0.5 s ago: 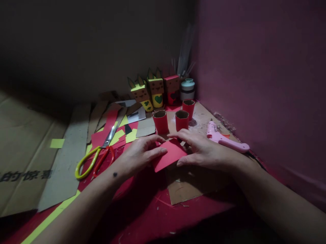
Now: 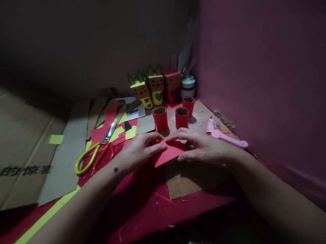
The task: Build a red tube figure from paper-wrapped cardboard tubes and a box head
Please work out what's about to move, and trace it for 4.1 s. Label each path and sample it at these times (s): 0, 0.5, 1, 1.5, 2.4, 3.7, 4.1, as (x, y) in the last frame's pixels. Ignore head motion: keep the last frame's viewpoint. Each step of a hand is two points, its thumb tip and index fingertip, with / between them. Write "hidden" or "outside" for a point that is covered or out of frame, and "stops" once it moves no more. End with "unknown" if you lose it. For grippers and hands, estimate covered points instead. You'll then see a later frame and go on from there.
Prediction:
red paper square: (169, 152) (171, 150) (172, 150) (166, 145) (138, 138) stops
small cardboard box: hidden hidden hidden (171, 157) (171, 150) (176, 182) (174, 184)
left hand: (169, 144)/(167, 147) (171, 155)/(170, 151) (172, 158)/(171, 154) (154, 148)/(157, 148) (174, 165)/(163, 137) (165, 196)/(180, 156) (166, 197)/(182, 157)
right hand: (175, 159)/(164, 143) (177, 159)/(165, 144) (182, 159)/(165, 144) (183, 158)/(164, 143) (222, 144)/(211, 127) (184, 164)/(168, 161) (179, 168)/(167, 164)

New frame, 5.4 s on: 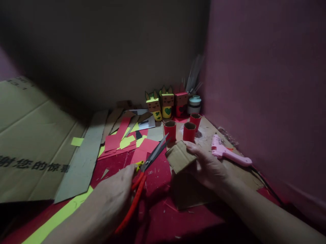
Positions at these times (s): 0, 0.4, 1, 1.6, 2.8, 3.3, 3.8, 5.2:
small cardboard box: (181, 157) (184, 158) (185, 160) (184, 160) (184, 164) (184, 166) (180, 168) (179, 177)
scissors with yellow and red handles: (141, 172) (143, 176) (145, 182) (146, 183) (149, 181) (145, 171) (141, 160) (139, 158)
right hand: (185, 145)/(179, 145) (188, 146)/(182, 143) (190, 148)/(181, 144) (189, 148)/(182, 145) (188, 152)/(180, 147) (187, 152)/(181, 149) (189, 164)/(178, 144) (193, 195)/(171, 149)

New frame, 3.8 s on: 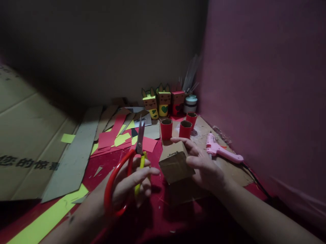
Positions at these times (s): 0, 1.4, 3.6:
small cardboard box: (176, 163) (175, 172) (176, 159)
scissors with yellow and red handles: (137, 156) (135, 154) (117, 140)
left hand: (152, 166)/(154, 170) (166, 176)/(159, 153) (141, 154)/(137, 146)
right hand: (185, 160)/(175, 141) (188, 189)/(167, 145) (178, 166)/(173, 141)

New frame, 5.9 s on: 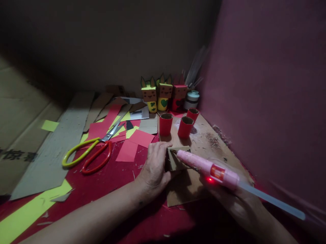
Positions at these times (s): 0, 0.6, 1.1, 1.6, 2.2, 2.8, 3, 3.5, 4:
pink hot glue gun: (210, 169) (213, 168) (224, 168) (228, 168) (231, 173) (229, 171) (228, 170) (232, 180) (225, 173)
right hand: (203, 177)/(187, 159) (207, 177)/(193, 157) (215, 174)/(202, 154) (218, 175)/(207, 152) (223, 178)/(209, 157) unknown

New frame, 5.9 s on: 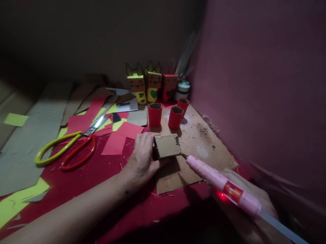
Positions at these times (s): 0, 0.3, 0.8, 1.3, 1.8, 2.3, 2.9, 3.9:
pink hot glue gun: (225, 186) (209, 191) (204, 190) (211, 186) (221, 182) (223, 183) (211, 185) hidden
right hand: (213, 200)/(206, 180) (204, 191)/(196, 185) (200, 192)/(191, 187) (205, 190)/(196, 183) (221, 189)/(202, 179) (215, 187)/(198, 173) (200, 192)/(196, 174) unknown

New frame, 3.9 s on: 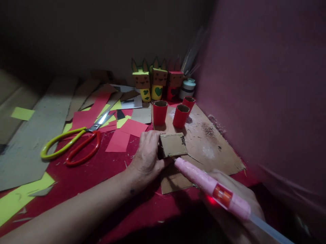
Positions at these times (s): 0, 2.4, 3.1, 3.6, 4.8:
pink hot glue gun: hidden (200, 161) (197, 161) hidden (208, 175)

